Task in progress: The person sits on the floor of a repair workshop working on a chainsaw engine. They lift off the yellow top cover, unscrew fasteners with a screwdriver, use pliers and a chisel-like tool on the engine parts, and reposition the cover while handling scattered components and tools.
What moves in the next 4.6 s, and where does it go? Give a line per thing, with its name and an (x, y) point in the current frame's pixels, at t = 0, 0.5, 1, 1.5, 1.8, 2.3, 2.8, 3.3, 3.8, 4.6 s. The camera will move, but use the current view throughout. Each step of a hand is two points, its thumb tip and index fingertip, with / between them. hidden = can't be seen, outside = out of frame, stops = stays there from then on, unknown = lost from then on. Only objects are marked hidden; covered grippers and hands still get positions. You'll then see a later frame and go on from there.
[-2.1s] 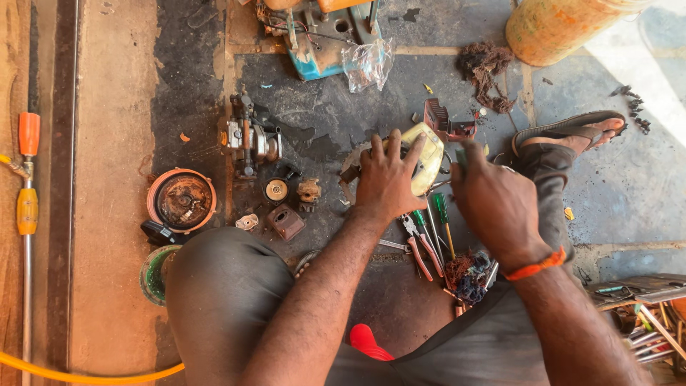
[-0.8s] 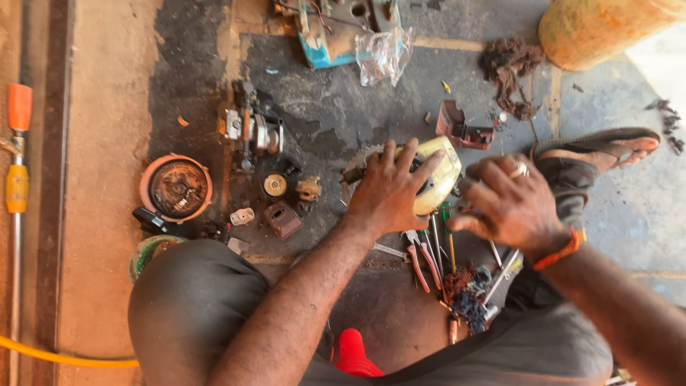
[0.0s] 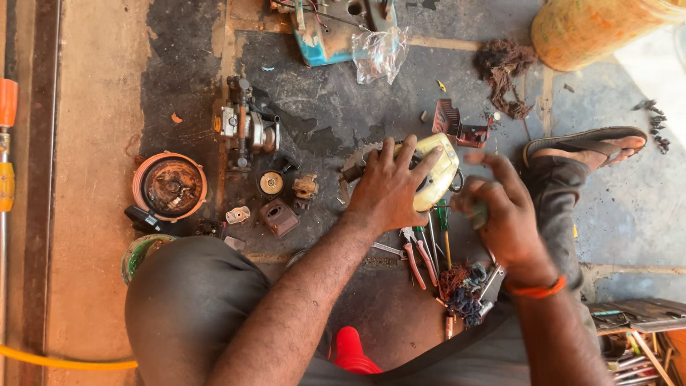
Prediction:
small engine with yellow cover: (431, 172) (420, 180) (412, 179) (405, 173) (419, 175) (411, 174) stops
green-handled screwdriver with steel shaft: (475, 211) (410, 186) (410, 221) stops
small L-shaped Allen key: hidden hidden hidden hidden hidden hidden hidden hidden (414, 260) (414, 223)
left hand: (420, 222)/(436, 149) (416, 218)/(438, 162) (404, 218)/(421, 158) (386, 213)/(408, 153) (385, 216)/(404, 147) (384, 218)/(395, 141) (387, 218)/(397, 141) (384, 218)/(395, 141) (382, 208)/(394, 140) (382, 200)/(394, 139)
right hand: (471, 191)/(464, 162) (473, 165)/(451, 168) (468, 229)/(471, 231) (450, 264)/(453, 260) (452, 252)/(461, 248) (403, 260)/(402, 242) (406, 275)/(401, 251) (399, 256)/(394, 257) (422, 268)/(414, 260) (418, 224)/(408, 229)

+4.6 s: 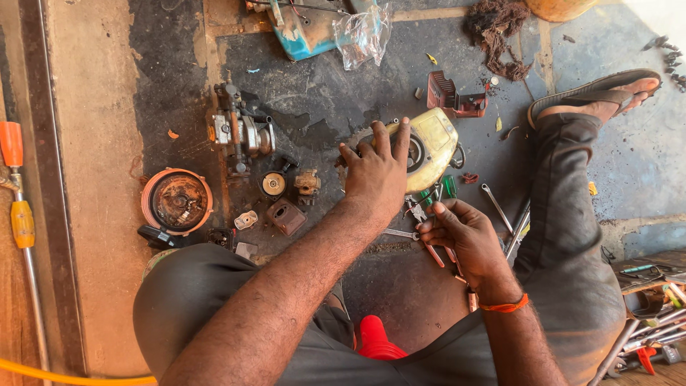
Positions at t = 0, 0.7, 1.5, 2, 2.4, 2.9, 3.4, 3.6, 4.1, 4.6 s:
small engine with yellow cover: (424, 150) (425, 150) (424, 147) (427, 148) (428, 155) (428, 155) (441, 152) (437, 150) (394, 130) (426, 107)
small L-shaped Allen key: (434, 204) (437, 187) (440, 182) (432, 201) (424, 231) (417, 255) stops
left hand: (397, 185)/(400, 118) (394, 183)/(400, 120) (391, 182)/(403, 118) (388, 174)/(412, 115) (409, 210)/(409, 116) (414, 211)/(406, 116) (419, 204)/(439, 112) (422, 200)/(433, 107) (422, 154)/(359, 94) (439, 172)/(381, 67)
right hand: (439, 204)/(429, 212) (446, 186)/(436, 200) (448, 186)/(448, 208) (435, 219)/(429, 231) (414, 264)/(414, 261) (425, 230)/(434, 228) (422, 227)/(449, 217) (421, 230)/(443, 218) (446, 191)/(428, 188) (421, 164)/(457, 110)

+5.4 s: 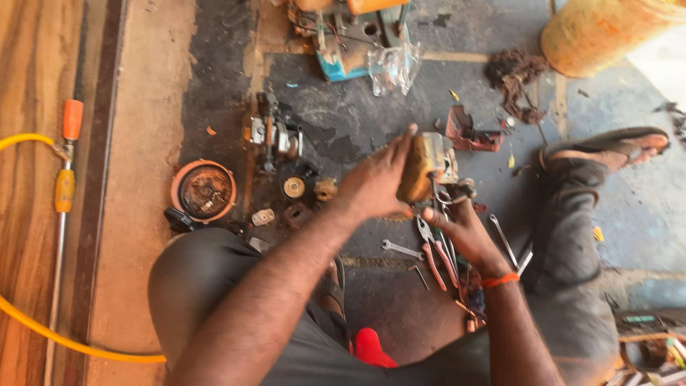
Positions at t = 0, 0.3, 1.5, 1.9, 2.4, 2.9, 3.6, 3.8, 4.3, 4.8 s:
small engine with yellow cover: (427, 168) (425, 171) (432, 163) (429, 162) (422, 167) (409, 179) (402, 178) stops
green-handled screwdriver with steel shaft: (439, 231) (439, 231) (439, 231) (439, 231) (439, 231) (439, 231) (439, 231) (439, 231) (439, 231) (473, 231)
pliers with pink-orange handles: (434, 252) (434, 252) (434, 252) (434, 252) (434, 252) (434, 252) (434, 252) (436, 237) (432, 280) (464, 344)
left hand: (414, 214)/(407, 126) (414, 196)/(414, 125) (452, 156)/(423, 134) (449, 155)/(418, 145) (434, 160)/(404, 151) (430, 167)/(396, 136) (220, 278)/(199, 247) (264, 286)/(207, 249) (454, 243)/(413, 223) (506, 244)/(487, 236)
right hand: (424, 215)/(441, 177) (444, 210)/(446, 186) (413, 194)/(439, 177) (419, 198)/(438, 179) (408, 201)/(429, 173) (418, 217)/(441, 190) (419, 251)/(445, 246) (425, 243)/(444, 245) (444, 265)/(443, 273) (447, 320)/(441, 299)

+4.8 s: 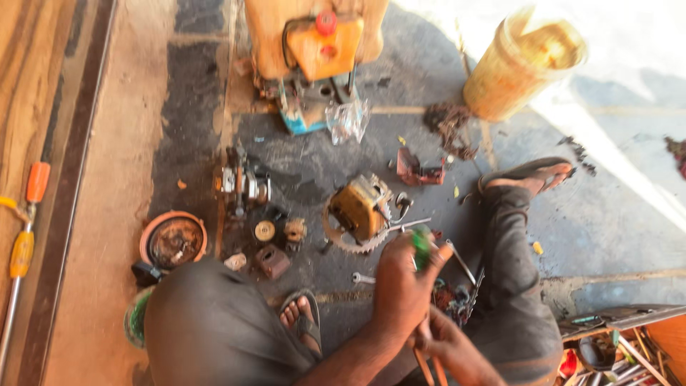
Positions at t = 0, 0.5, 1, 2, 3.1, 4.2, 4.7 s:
green-handled screwdriver with steel shaft: (421, 247) (483, 258) (494, 246) (486, 237) (484, 237) (482, 239) (478, 239)
pliers with pink-orange handles: (429, 354) (510, 319) (500, 247) (470, 239) (481, 242) (474, 241) (459, 248)
left hand: (440, 247)/(427, 244) (486, 269)/(466, 253) (482, 247)/(459, 237) (473, 234)/(451, 228) (468, 223)/(445, 225) (468, 229)/(446, 230) (469, 230)/(446, 226)
right hand: (414, 336)/(407, 318) (519, 313)/(515, 296) (502, 256)/(512, 243) (489, 244)/(493, 224) (494, 244)/(497, 226) (490, 247)/(494, 228) (481, 247)/(484, 231)

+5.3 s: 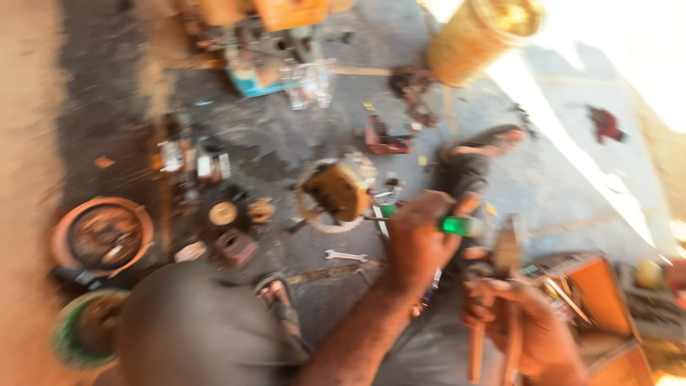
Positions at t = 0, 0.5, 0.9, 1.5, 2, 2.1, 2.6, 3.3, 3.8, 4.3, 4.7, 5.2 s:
green-handled screwdriver with steel shaft: (448, 225) (458, 217) (466, 226) (468, 217) (466, 215) (466, 214) (438, 213) (465, 216) (465, 214) (465, 212) (466, 212) (461, 208)
pliers with pink-orange handles: (502, 295) (502, 296) (565, 253) (529, 243) (544, 241) (528, 235) (516, 257) (504, 281) (509, 277) (511, 277) stops
left hand: (472, 207)/(448, 216) (474, 204)/(454, 209) (480, 215)/(460, 217) (475, 218)/(462, 206) (477, 213)/(464, 201) (475, 214)/(461, 204) (472, 209)/(465, 204) (485, 202)/(459, 212) (482, 204)/(459, 209) (483, 203)/(459, 207) stops
right hand: (506, 285)/(475, 262) (483, 307)/(480, 294) (526, 281)/(546, 255) (507, 272)/(531, 246) (514, 263)/(545, 237) (514, 266)/(542, 243) (506, 278)/(526, 267) (481, 312)/(496, 295) (485, 306)/(500, 295) (487, 306)/(502, 296) stops

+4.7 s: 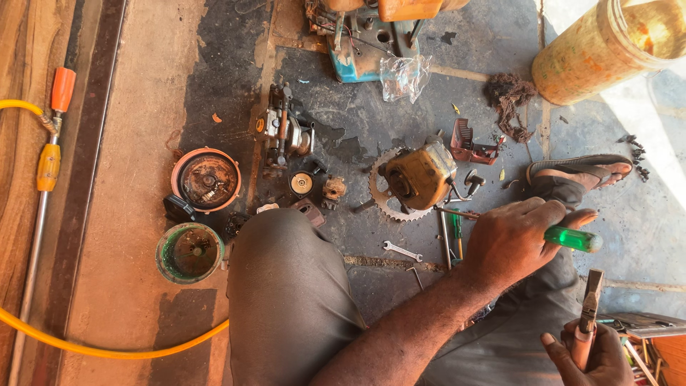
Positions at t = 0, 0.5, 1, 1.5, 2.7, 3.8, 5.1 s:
green-handled screwdriver with steel shaft: (554, 234) (551, 228) (542, 214) (534, 208) (566, 233) (559, 228) (558, 226)
pliers with pink-orange handles: (587, 318) (590, 317) (648, 305) (628, 249) (642, 242) (640, 229) (628, 223)
left hand: (573, 228)/(548, 225) (576, 220)/(544, 222) (564, 208)/(539, 209) (545, 205)/(529, 199) (571, 229)/(552, 226) (585, 219)/(545, 224) (576, 219)/(545, 219)
right hand: (550, 341)/(570, 337) (552, 338)/(573, 334) (587, 318)/(618, 314) (581, 274)/(615, 274) (584, 273)/(620, 288) (576, 247)/(600, 242) (564, 237)/(590, 241)

